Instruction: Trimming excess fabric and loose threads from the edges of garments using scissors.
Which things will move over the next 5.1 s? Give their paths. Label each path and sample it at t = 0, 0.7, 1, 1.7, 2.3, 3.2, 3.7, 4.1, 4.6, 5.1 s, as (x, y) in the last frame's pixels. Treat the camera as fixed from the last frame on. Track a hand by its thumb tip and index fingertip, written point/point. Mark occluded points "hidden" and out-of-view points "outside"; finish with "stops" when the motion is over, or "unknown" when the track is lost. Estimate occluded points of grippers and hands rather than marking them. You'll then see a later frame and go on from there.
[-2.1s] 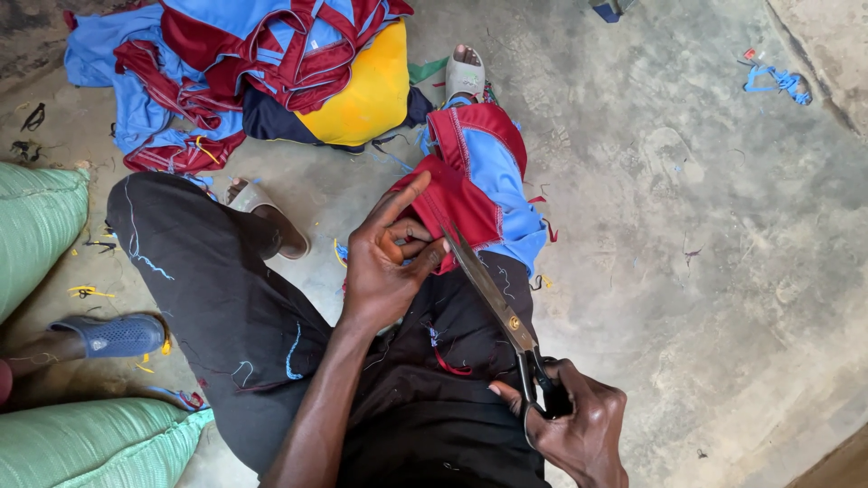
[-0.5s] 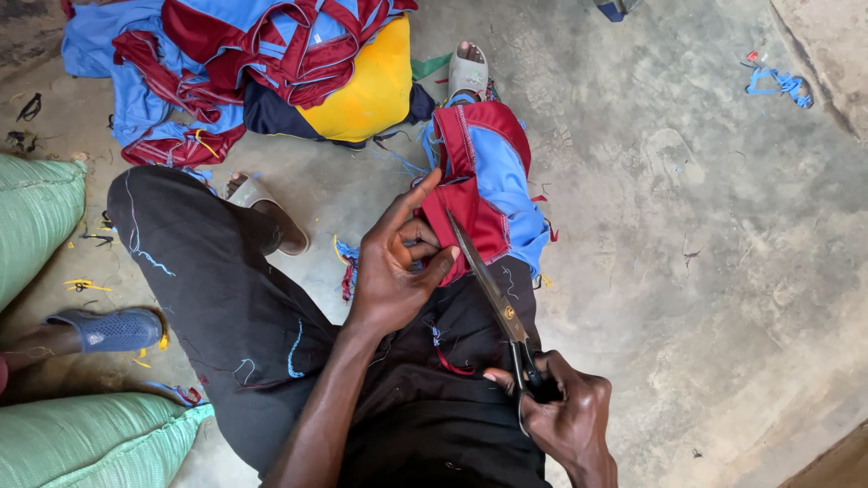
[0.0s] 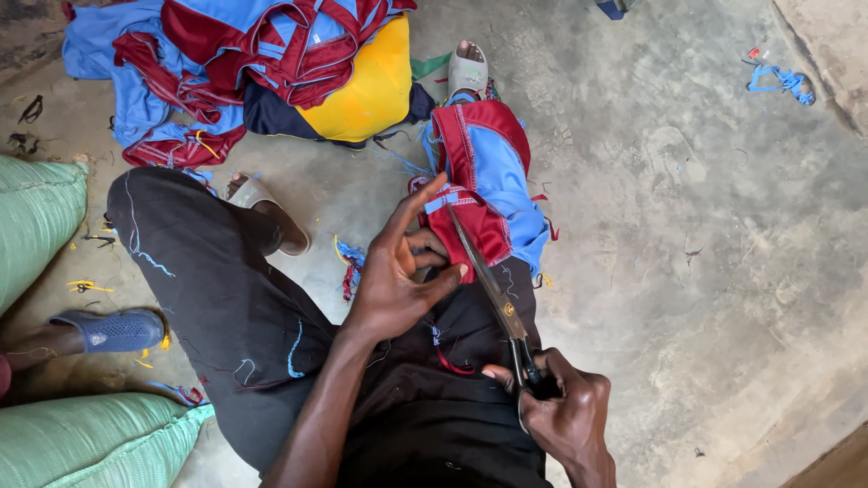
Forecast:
large black-handled scissors: (509, 312) (518, 317) (516, 319) (530, 326) (535, 322) (528, 323) (535, 326) (539, 329) (537, 321) (532, 324)
left hand: (465, 274)/(440, 178) (471, 273)/(443, 173) (465, 264)/(452, 186) (483, 277)/(454, 183) (485, 301)/(465, 199) (484, 293)/(462, 195) (489, 283)/(453, 192) (471, 267)/(461, 202) (462, 255)/(458, 205) (464, 257)/(457, 204)
right hand: (496, 371)/(528, 383) (496, 379)/(544, 392) (503, 381)/(532, 391) (518, 384)/(549, 398) (520, 381)/(556, 393) (518, 387)/(549, 401) (524, 386)/(565, 401) (527, 385)/(569, 396) (525, 379)/(569, 377) (532, 381)/(571, 374)

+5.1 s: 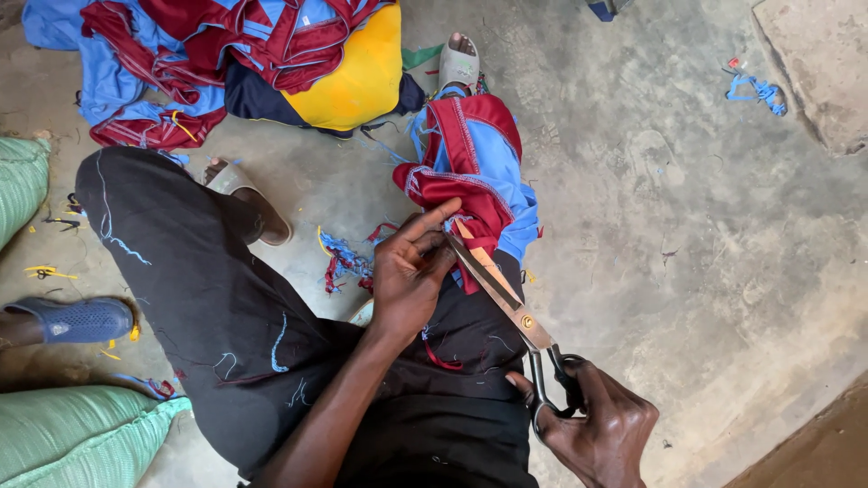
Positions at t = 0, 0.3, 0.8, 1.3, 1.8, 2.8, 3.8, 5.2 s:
large black-handled scissors: (526, 323) (533, 320) (531, 318) (533, 315) (548, 321) (547, 317) (549, 326) (556, 314)
left hand: (462, 254)/(457, 200) (465, 253)/(461, 205) (474, 257)/(469, 212) (481, 271)/(478, 229) (452, 234)/(455, 225) (455, 238)/(455, 212) (441, 222)/(444, 217) (449, 240)/(446, 192)
right hand: (524, 379)/(563, 373) (522, 378)/(563, 374) (544, 395)/(552, 374) (512, 376)/(557, 379) (555, 376)/(575, 380) (552, 384)/(567, 381) (569, 404)/(584, 374) (569, 394)/(583, 367)

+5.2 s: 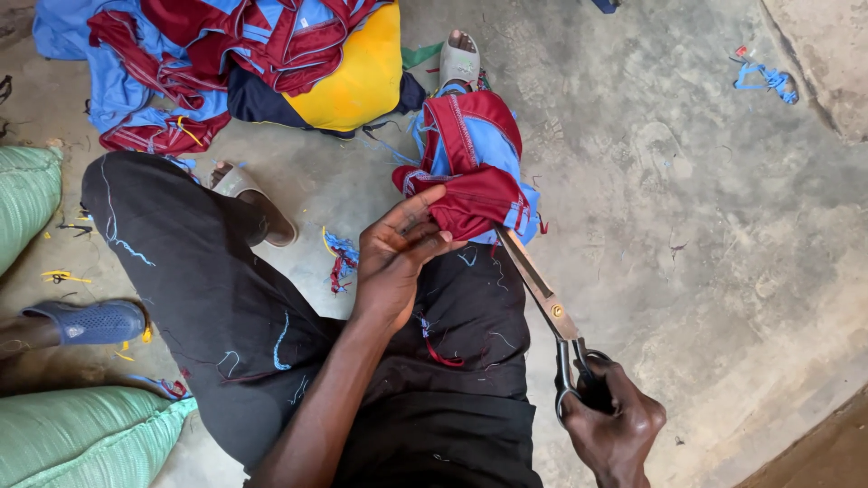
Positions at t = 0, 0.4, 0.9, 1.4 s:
large black-handled scissors: (556, 312) (541, 325) (544, 319) (550, 321)

